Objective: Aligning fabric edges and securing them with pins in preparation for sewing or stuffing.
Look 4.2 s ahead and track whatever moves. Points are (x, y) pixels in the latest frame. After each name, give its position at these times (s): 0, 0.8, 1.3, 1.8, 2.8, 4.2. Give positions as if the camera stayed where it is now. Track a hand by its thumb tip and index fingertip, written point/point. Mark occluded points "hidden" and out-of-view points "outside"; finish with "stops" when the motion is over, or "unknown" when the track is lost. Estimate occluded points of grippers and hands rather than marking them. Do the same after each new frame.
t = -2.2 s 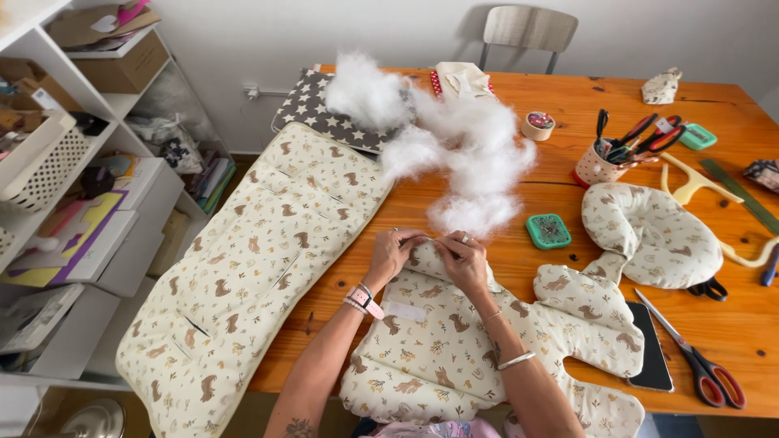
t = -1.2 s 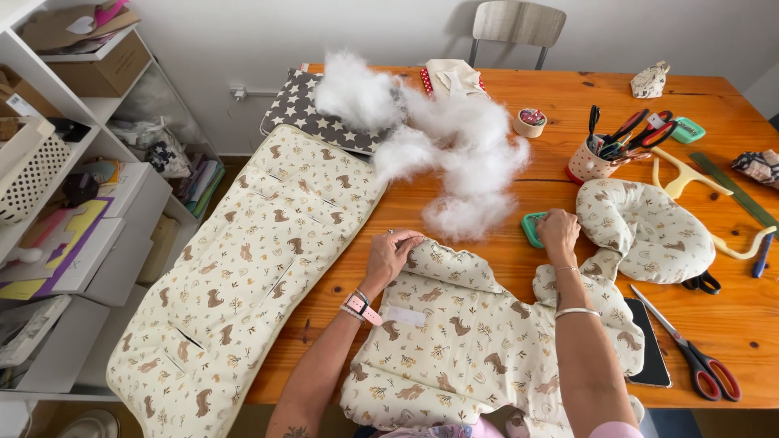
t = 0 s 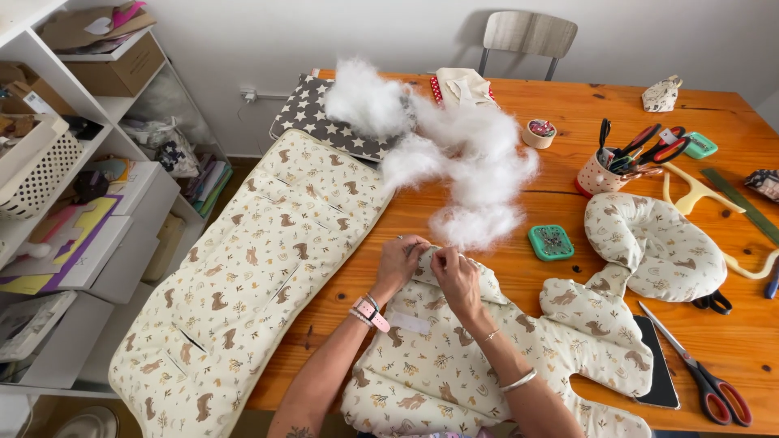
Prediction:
cream printed padded seat insert: (484, 355) (482, 352) (483, 352) (485, 353) (483, 348) (425, 259)
left hand: (428, 245)/(433, 248) (425, 245)/(424, 249) (422, 251)/(424, 253) (423, 256)/(426, 257) (425, 274)/(408, 232) (444, 154)/(413, 176)
right hand: (434, 253)/(438, 258) (432, 249)/(439, 250) (432, 251)/(434, 255) (433, 257)/(434, 259) (477, 268)/(494, 229) (556, 314)/(566, 290)

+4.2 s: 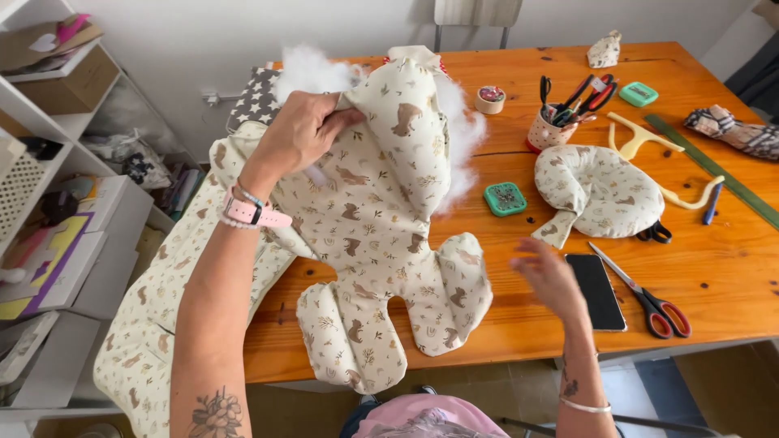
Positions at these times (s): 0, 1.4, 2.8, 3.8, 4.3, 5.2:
cream printed padded seat insert: (359, 219) (259, 241) (260, 247) stops
round cream printed head pillow: (598, 191) (545, 227) (458, 297) (460, 285) (459, 282) (469, 262)
left hand: (365, 117)/(340, 142) (296, 175)/(278, 171) (495, 269)/(488, 271) (494, 249)/(476, 252) (474, 248)/(477, 245) (451, 276)/(471, 267)
right hand: (509, 266)/(519, 242) (580, 249)/(616, 222) (482, 311)/(500, 249) (517, 259)/(509, 257) (515, 250)/(503, 252) (497, 256)/(482, 255)

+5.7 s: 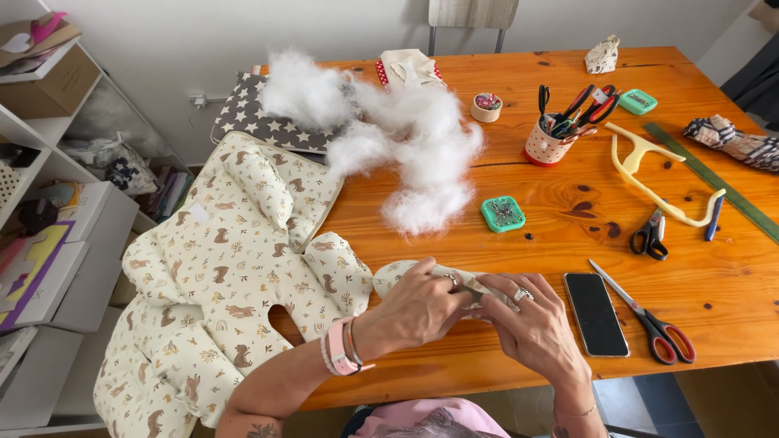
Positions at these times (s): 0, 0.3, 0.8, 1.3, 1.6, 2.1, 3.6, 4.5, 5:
round cream printed head pillow: (455, 296) (457, 344) (448, 344) (451, 352) (460, 349) (449, 342) (460, 334) (457, 320) (447, 322)
left hand: (469, 307)/(453, 308) (462, 333)/(429, 320) (465, 333)/(452, 320) (459, 343)/(463, 314) (460, 362)/(453, 350) (447, 316)/(442, 298) (451, 322)/(447, 311) (436, 314)/(425, 308) (456, 309)/(459, 309)
right hand: (489, 303)/(480, 301) (478, 315)/(487, 311) (467, 325)/(471, 326) (447, 340)/(456, 330) (449, 338)/(453, 337) (474, 327)/(467, 300) (476, 328)/(469, 309) (491, 306)/(491, 303) (486, 313)/(486, 309)

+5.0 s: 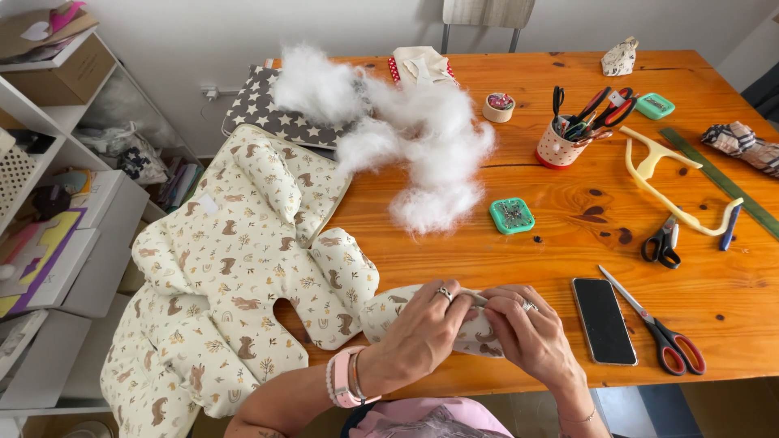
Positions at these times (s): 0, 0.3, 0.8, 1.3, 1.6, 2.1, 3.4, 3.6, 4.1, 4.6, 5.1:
round cream printed head pillow: (450, 320) (453, 321) (449, 321) (446, 316) (451, 304) (471, 283) (487, 281) (485, 281) (495, 279) (495, 279) (493, 287)
small sewing pin: hidden hidden hidden hidden hidden hidden hidden (507, 195) (516, 234) (512, 228) (516, 239)
left hand: (460, 307)/(464, 307) (469, 317)/(473, 310) (463, 302)/(470, 295) (468, 294)/(465, 287) (475, 266)/(474, 268) (505, 238)/(502, 240) (498, 230)/(491, 233) (496, 229)/(487, 233) (510, 226)/(504, 234) (503, 224)/(501, 233) (515, 231)/(513, 232)
right hand: (490, 312)/(490, 308) (493, 313)/(493, 310) (487, 315)/(480, 301) (481, 307)/(479, 276) (498, 280)/(493, 283) (517, 247)/(515, 253) (495, 202)/(498, 201) (505, 193)/(508, 192) (525, 241)/(526, 249) (523, 231)/(516, 244) (514, 244)/(528, 252)

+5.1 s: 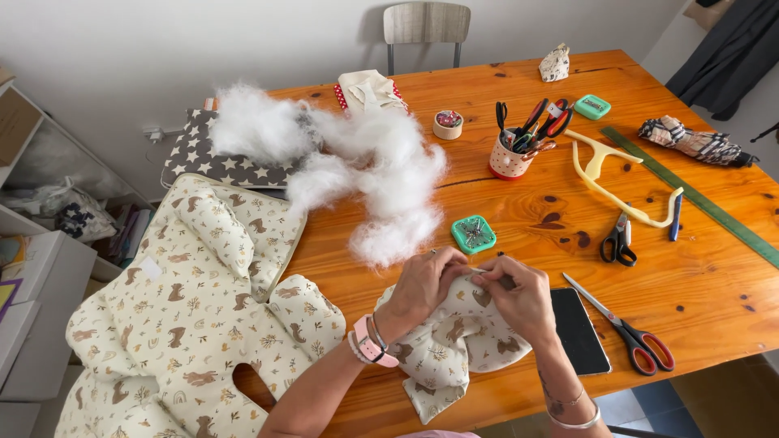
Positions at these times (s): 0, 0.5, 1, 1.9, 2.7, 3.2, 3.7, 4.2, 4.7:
round cream printed head pillow: (458, 325) (454, 333) (458, 316) (465, 315) (475, 322) (472, 324) (471, 326) stops
small sewing pin: (473, 271) (471, 289) hidden hidden hidden hidden hidden hidden hidden
left hand: (471, 264)/(470, 264) (466, 281)/(471, 287) (460, 291)/(455, 281) (456, 298)/(447, 290) (454, 305)/(455, 293) (447, 302)/(460, 298) (448, 292)/(455, 292) (457, 296)/(463, 297) (459, 297)/(463, 296)
right hand: (473, 277)/(487, 284) (469, 294)/(480, 293) (486, 284)/(482, 276) (498, 297)/(498, 296) (532, 304)/(499, 296) (526, 299)/(494, 296) (506, 301)/(494, 286) (482, 297)/(483, 296) (487, 294)/(484, 293)

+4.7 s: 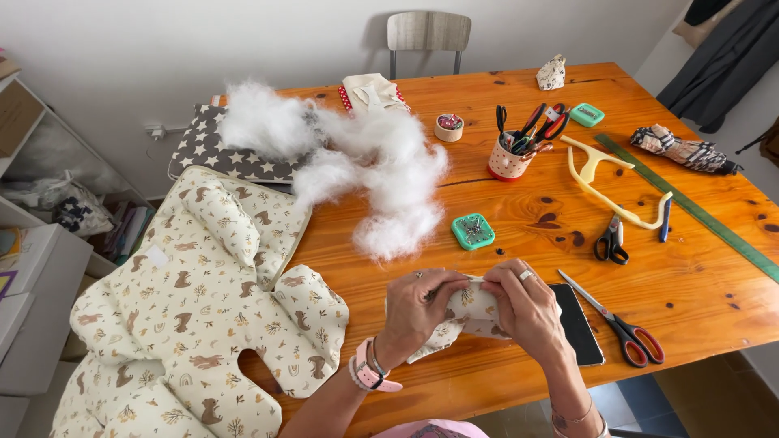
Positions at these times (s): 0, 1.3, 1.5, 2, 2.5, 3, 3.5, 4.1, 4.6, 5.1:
round cream printed head pillow: (470, 308) (455, 304) (445, 321) (448, 321) (449, 321) (455, 320) stops
small sewing pin: hidden hidden hidden hidden hidden (475, 218) (463, 265) (462, 265) (457, 262) (465, 263)
left hand: (465, 282)/(468, 281) (455, 277)/(470, 281) (445, 270)/(456, 267) (448, 257)/(445, 262) (444, 253)/(442, 259) (448, 253)/(447, 257) (456, 256)/(455, 262) (449, 254)/(450, 263) (455, 252)/(452, 263) (459, 262)/(459, 266)
right hand: (491, 281)/(488, 281) (476, 287)/(474, 293) (463, 273)/(459, 272) (474, 215)/(475, 214) (459, 225)/(461, 223) (477, 218)/(479, 215) (467, 272)/(472, 276) (465, 269)/(474, 278) (457, 267)/(464, 271) (471, 266)/(473, 269)

